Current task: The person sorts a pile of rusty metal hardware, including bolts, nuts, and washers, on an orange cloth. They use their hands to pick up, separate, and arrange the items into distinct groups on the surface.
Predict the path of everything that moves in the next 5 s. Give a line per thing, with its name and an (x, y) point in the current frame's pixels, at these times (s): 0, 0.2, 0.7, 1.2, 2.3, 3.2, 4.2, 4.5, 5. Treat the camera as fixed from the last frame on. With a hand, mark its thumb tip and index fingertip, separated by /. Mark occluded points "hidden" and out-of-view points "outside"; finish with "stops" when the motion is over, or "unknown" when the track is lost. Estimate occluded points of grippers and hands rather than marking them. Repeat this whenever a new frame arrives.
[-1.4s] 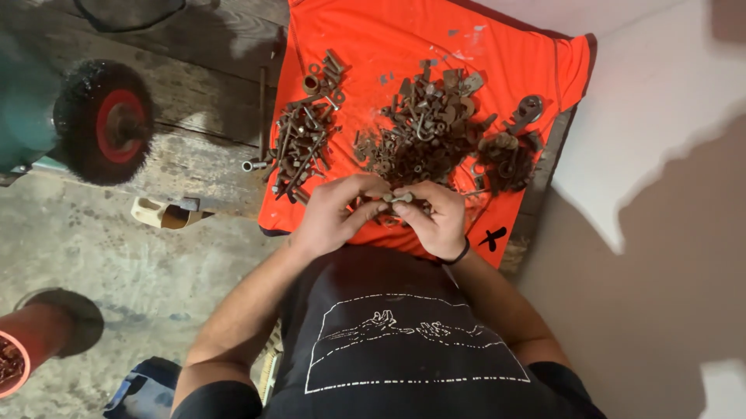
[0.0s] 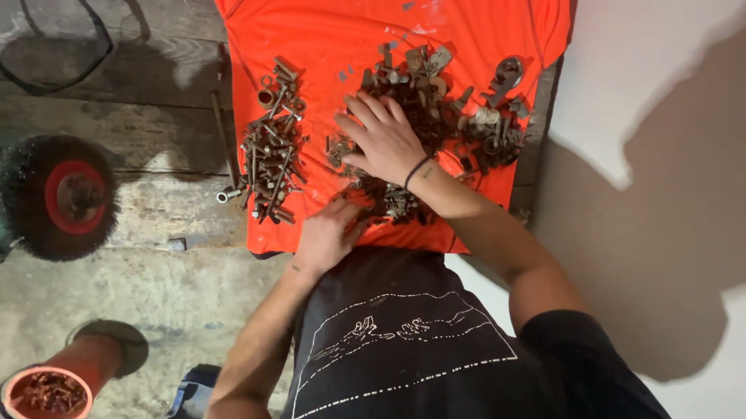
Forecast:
pile of rusty hardware: (402, 134) (409, 134) (407, 128) (410, 119) (409, 126) stops
small rusty fastener: hidden hidden hidden hidden hidden (384, 218) (277, 172) hidden hidden
left hand: (363, 226)/(358, 214) (350, 208)/(344, 184) (379, 204)/(389, 183) (351, 208)/(348, 196) (387, 168)/(388, 147) (373, 218)/(381, 226) (276, 177)/(274, 167) (282, 179)/(277, 165) (326, 186)/(321, 178)
right hand: (345, 160)/(341, 115) (368, 148)/(374, 92) (413, 149)/(416, 114) (371, 193)/(353, 156) (427, 146)/(435, 140) (385, 231)/(389, 201) (381, 192)/(379, 178) (371, 183)/(369, 170) (388, 204)/(387, 188)

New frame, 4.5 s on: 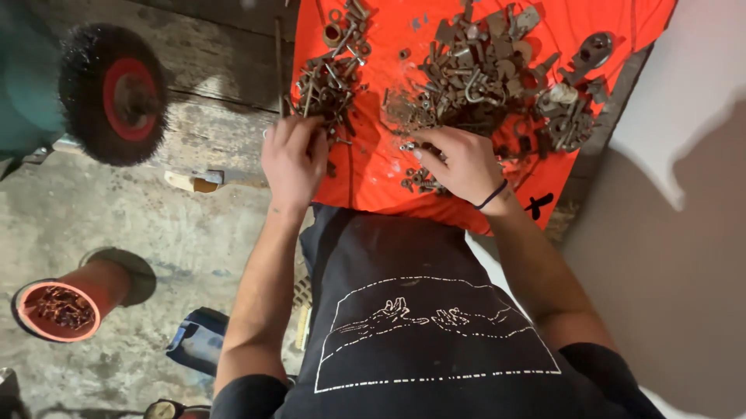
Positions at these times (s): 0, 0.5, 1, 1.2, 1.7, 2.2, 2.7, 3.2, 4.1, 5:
thin metal ring: hidden hidden (563, 146) (583, 145) (568, 145) stops
left hand: (321, 134)/(319, 119) (369, 148)/(364, 138) (423, 177)/(424, 158) (416, 182)/(416, 162) (413, 174)/(411, 163) (384, 148)/(387, 138) (326, 122)/(329, 110) (381, 179)/(380, 166) (359, 137)/(355, 123) (375, 139)/(372, 127)
right hand: (417, 150)/(417, 136) (432, 175)/(433, 157) (550, 145)/(550, 148) (573, 146)/(581, 141) (438, 188)/(440, 181) (446, 179)/(452, 160) (410, 172)/(409, 165) (386, 139)/(387, 129) (431, 168)/(428, 165) (460, 134)/(461, 122)

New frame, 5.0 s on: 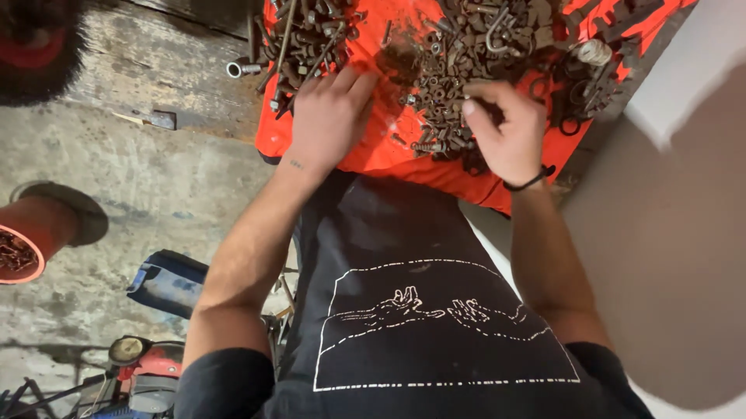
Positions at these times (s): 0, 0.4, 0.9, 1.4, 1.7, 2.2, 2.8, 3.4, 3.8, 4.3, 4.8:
flat rusty metal piece: hidden hidden (467, 116) (509, 134) (508, 116) hidden hidden hidden hidden hidden hidden
left hand: (371, 100)/(368, 84) (376, 50)/(381, 41) (445, 119)/(439, 104) unknown
right hand: (469, 102)/(471, 89) (446, 128)/(446, 113) (463, 114)/(463, 115) (525, 124)/(518, 123) (535, 110)/(517, 107) (143, 16)/outside (352, 150)/(334, 127) (492, 181)/(491, 154) (479, 133)/(480, 108) outside (512, 11)/outside

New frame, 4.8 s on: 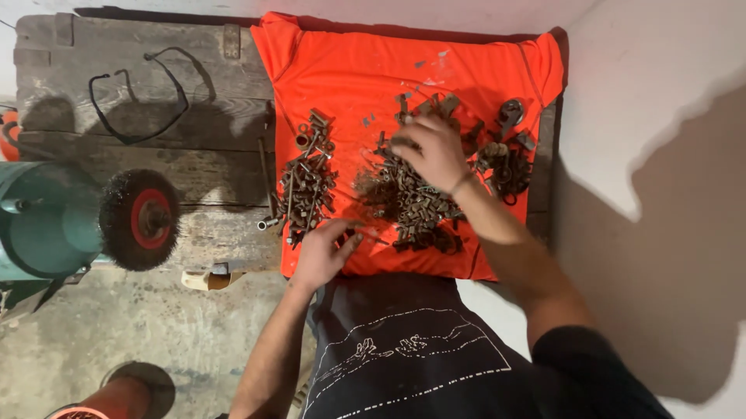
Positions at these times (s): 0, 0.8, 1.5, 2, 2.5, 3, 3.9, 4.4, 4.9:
bent metal hook: (402, 162) (402, 162) (441, 208) (504, 184) hidden hidden hidden hidden hidden
short rusty bolt: hidden hidden hidden hidden hidden (420, 213) (393, 240) (278, 185) hidden
left hand: (358, 238)/(358, 224) (373, 207)/(368, 191) (420, 214)/(432, 203) (391, 179)/(394, 162) (402, 169)/(404, 154) (409, 231)/(412, 208) (386, 251)/(381, 241) (291, 199)/(283, 189) (357, 226)/(350, 204)
right hand: (397, 153)/(401, 144) (514, 196)/(522, 186) (463, 213)/(450, 199) (511, 197)/(517, 187) (482, 203)/(484, 192) (428, 210)/(423, 210) (406, 249)/(404, 224) (400, 171)/(402, 152) (371, 202)/(375, 195)

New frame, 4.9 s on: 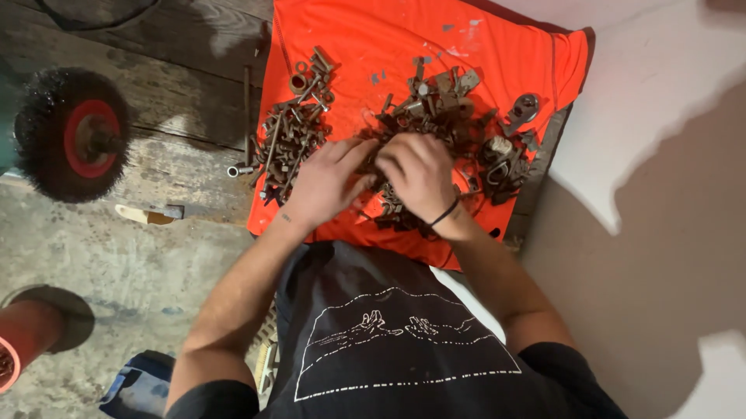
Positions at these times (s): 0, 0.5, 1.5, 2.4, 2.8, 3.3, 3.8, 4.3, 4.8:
left hand: (366, 177)/(365, 151) (315, 146)/(314, 121) (319, 167)/(324, 154) (362, 192)/(359, 178) (357, 198)/(349, 183) (359, 196)/(358, 180) (360, 201)/(361, 187) stops
right hand: (386, 154)/(393, 148) (405, 145)/(409, 132) (371, 141)/(380, 131) (383, 147)/(382, 141) (376, 128)/(376, 115) (353, 117)/(356, 110) (391, 115)/(390, 99) (392, 119)/(394, 103) (394, 124)/(397, 102)

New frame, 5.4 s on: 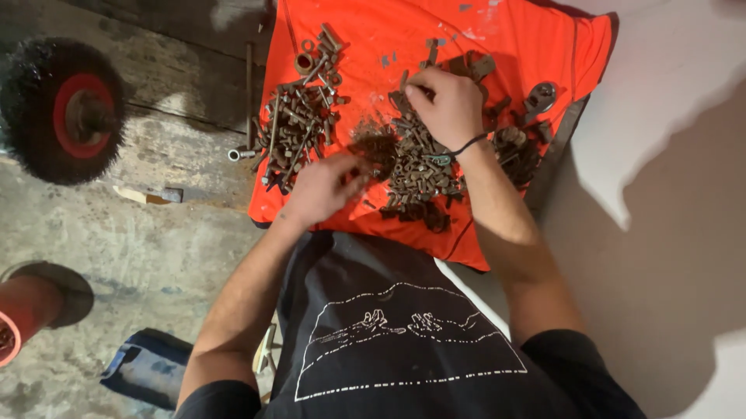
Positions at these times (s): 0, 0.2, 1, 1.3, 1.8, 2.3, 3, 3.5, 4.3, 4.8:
rusty hex bolt: hidden hidden (416, 81) (416, 81) (395, 83) (357, 79) stops
left hand: (367, 182)/(366, 163) (375, 158)/(373, 146) (379, 146)/(383, 139) (313, 103)/(309, 84) (352, 150)/(351, 132) (345, 158)/(344, 138) (344, 165)/(341, 145) (341, 137)/(342, 117) (380, 142)/(375, 141) (374, 146)/(371, 139)
right hand: (406, 91)/(409, 88) (401, 102)/(404, 93) (410, 165)/(406, 159) (421, 151)/(418, 143) (387, 94)/(391, 86) (408, 95)/(402, 89) (396, 95)/(398, 88) (451, 125)/(452, 113) (417, 168)/(420, 143) (401, 146)/(401, 130)

